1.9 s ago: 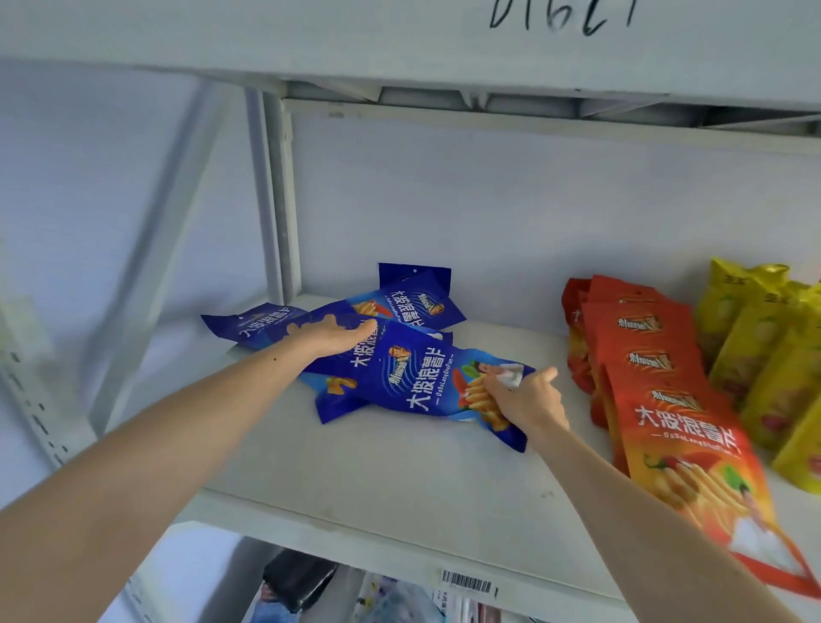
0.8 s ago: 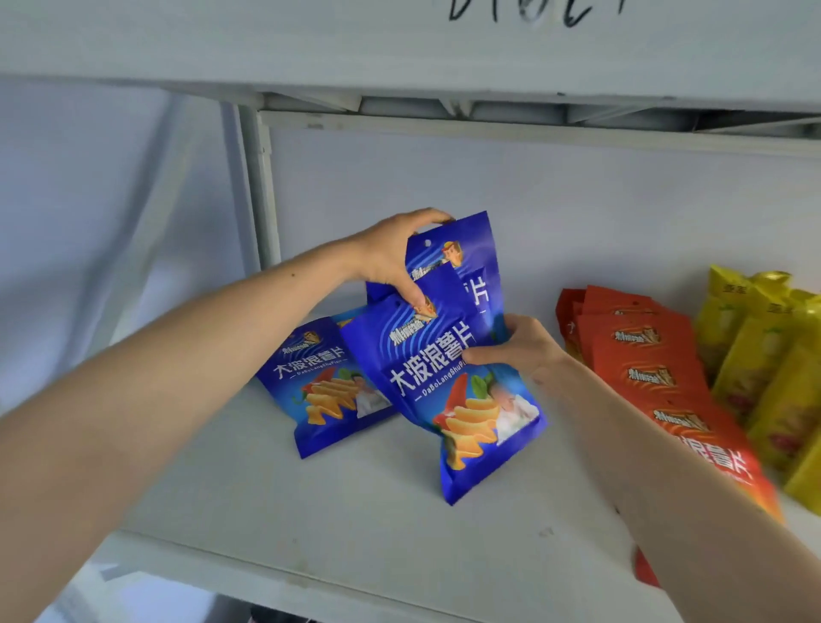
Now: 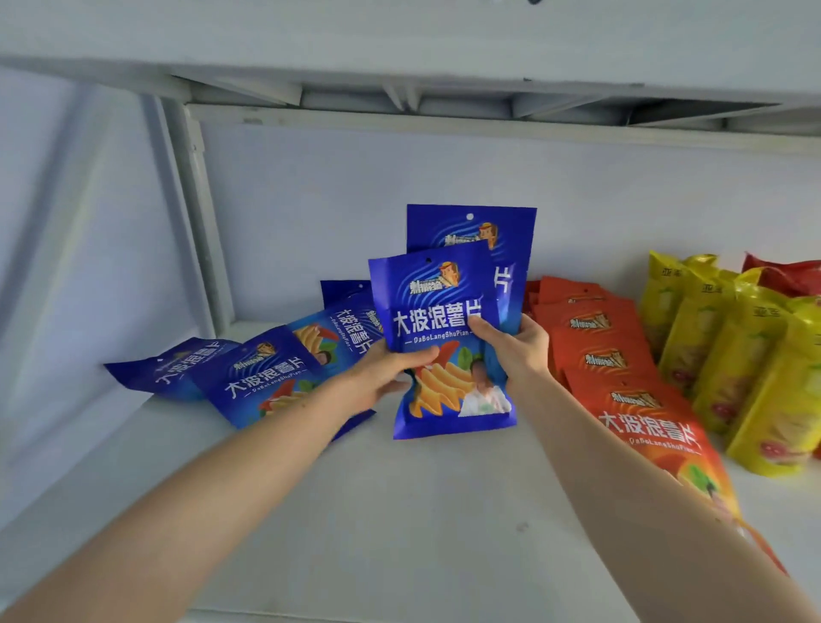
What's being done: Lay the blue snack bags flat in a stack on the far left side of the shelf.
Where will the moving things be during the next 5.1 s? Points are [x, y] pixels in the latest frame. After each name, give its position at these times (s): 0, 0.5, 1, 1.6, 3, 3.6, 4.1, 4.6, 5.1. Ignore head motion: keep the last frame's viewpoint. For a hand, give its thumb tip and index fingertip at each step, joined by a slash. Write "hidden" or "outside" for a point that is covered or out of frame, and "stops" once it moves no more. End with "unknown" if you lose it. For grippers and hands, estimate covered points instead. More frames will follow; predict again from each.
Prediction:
blue chip bag: [443, 340] [453, 363] [465, 364] [459, 352] stops
blue chip bag: [481, 276] [486, 298] [466, 300] [456, 293] [455, 283] stops
blue chip bag: [269, 385] [269, 385] [269, 385] [269, 385] [287, 399] [296, 398] [268, 358] [270, 326] [354, 307]
blue chip bag: [344, 331] [344, 331] [344, 331] [344, 331] [340, 335] [344, 293] [378, 265] [315, 395] [370, 395]
left hand: [441, 352]/[427, 339] [450, 366]/[438, 352] [467, 362]/[427, 316] [460, 345]/[431, 325] [249, 370]/[196, 397] [263, 367]/[244, 357] [223, 313]/[218, 320] [252, 295]/[240, 307] [348, 313]/[320, 302]
right hand: [470, 316]/[486, 322] [465, 342]/[508, 332] [472, 338]/[502, 331] [463, 338]/[483, 335] [344, 350]/[365, 360] [370, 305]/[373, 307] [431, 238]/[437, 245] [355, 351]/[363, 349] [384, 342]/[408, 340]

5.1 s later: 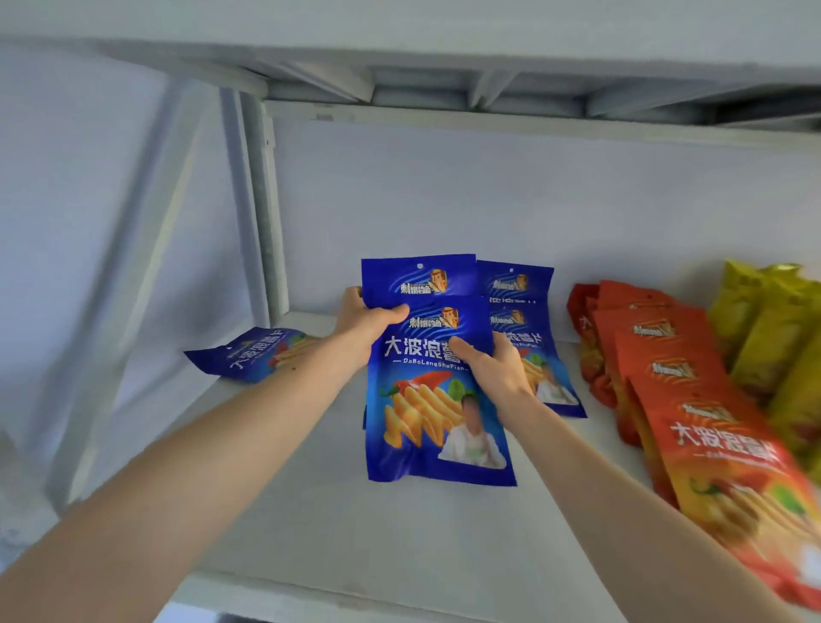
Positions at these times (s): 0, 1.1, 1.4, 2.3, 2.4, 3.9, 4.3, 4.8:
blue chip bag: [418, 302] [528, 349] [528, 330] [528, 314] stops
blue chip bag: [434, 389] [553, 425] [549, 405] [562, 395] stops
blue chip bag: [254, 355] [254, 355] [254, 355] [254, 355] [273, 357] [286, 313] [329, 273] [490, 322]
blue chip bag: [428, 337] [428, 337] [428, 337] [428, 337] [428, 337] [392, 342] [371, 329] [479, 418]
left hand: [412, 307]/[383, 296] [525, 374]/[500, 341] [523, 358]/[496, 325] [302, 345]/[248, 350] [291, 345]/[235, 349] [302, 313]/[275, 299] [336, 274]/[331, 284] [466, 353]/[435, 331]
right hand: [448, 338]/[469, 338] [505, 465]/[542, 406] [503, 439]/[535, 386] [418, 377]/[445, 344] [404, 373]/[431, 346] [385, 351]/[423, 327] [365, 346]/[414, 318] [474, 408]/[535, 367]

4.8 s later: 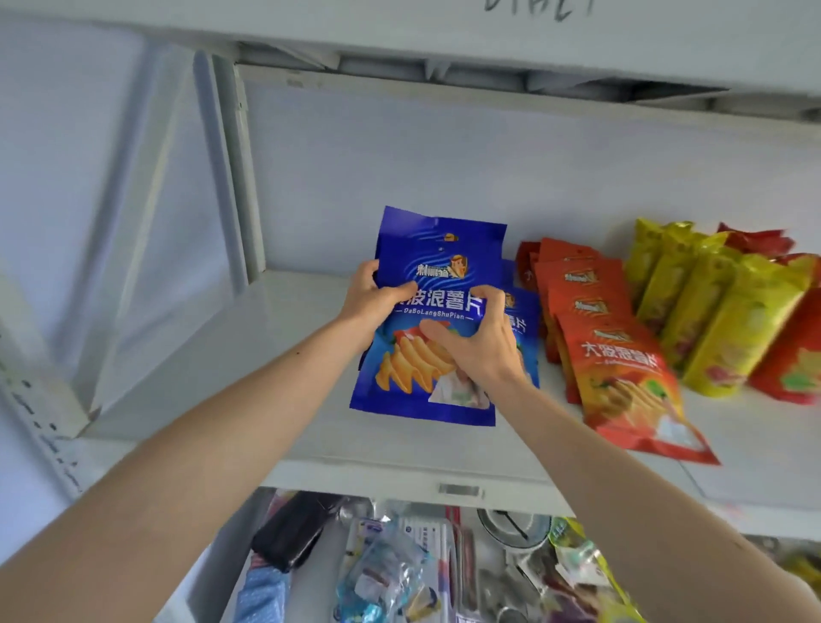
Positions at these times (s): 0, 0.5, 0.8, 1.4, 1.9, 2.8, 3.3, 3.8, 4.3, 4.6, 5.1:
blue chip bag: [476, 262] [476, 262] [476, 262] [476, 262] [476, 262] [476, 262] [476, 262] [479, 236] [480, 235] [477, 235] [488, 244]
blue chip bag: [520, 334] [520, 334] [520, 334] [520, 334] [520, 334] [520, 334] [496, 260] [481, 264] [480, 265] [480, 263] [487, 263]
blue chip bag: [439, 257] [492, 329] [485, 316] [473, 282] [476, 275] [484, 278] stops
blue chip bag: [430, 331] [505, 401] [502, 394] [491, 355] [490, 350] [495, 353] [497, 360] stops
left hand: [421, 284]/[396, 271] [505, 356]/[463, 342] [505, 357]/[467, 341] [489, 324]/[450, 310] [475, 321]/[436, 294] [468, 305]/[440, 302] [460, 267]/[442, 261] [469, 278]/[462, 260] [471, 278]/[460, 256] [468, 265]/[451, 244] [524, 298]/[507, 265]
right hand: [425, 321]/[473, 292] [509, 388]/[548, 367] [477, 422]/[520, 373] [469, 379]/[505, 340] [470, 377]/[513, 333] [509, 337]/[546, 314] [532, 286]/[539, 272] [509, 268]/[513, 260] [509, 270]/[517, 255] [527, 255]/[527, 248] [585, 308]/[596, 295]

